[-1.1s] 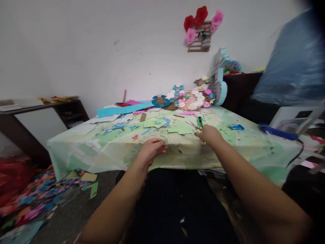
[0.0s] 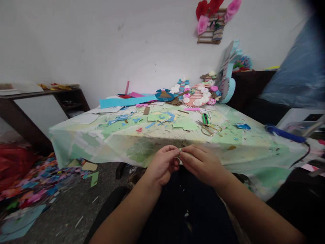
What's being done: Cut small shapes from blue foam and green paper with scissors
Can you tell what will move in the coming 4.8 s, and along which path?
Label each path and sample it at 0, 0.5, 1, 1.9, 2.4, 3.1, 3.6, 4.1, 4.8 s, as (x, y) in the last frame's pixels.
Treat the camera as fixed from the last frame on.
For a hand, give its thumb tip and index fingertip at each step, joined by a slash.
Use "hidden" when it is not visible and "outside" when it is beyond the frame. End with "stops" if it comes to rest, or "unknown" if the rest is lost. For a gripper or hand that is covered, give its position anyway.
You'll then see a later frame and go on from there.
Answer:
small green paper piece: (180, 150) (181, 160) (186, 158) (190, 161) (191, 165) (193, 167) (193, 169) (191, 172) (195, 172)
left hand: (181, 150)/(179, 151) (183, 157)/(180, 159) (185, 157)/(179, 162) (190, 163)/(183, 166) (191, 166)/(184, 169) (193, 168)/(188, 171) (191, 172)/(192, 176) (192, 173)/(191, 176) (197, 173)/(198, 169)
right hand: (184, 161)/(179, 156) (188, 166)/(182, 161) (190, 161)/(189, 162) (193, 160)/(194, 164) (194, 168)/(192, 165) (197, 171)/(193, 171) (197, 171)/(196, 176) (197, 173)/(193, 176) (197, 173)/(198, 172)

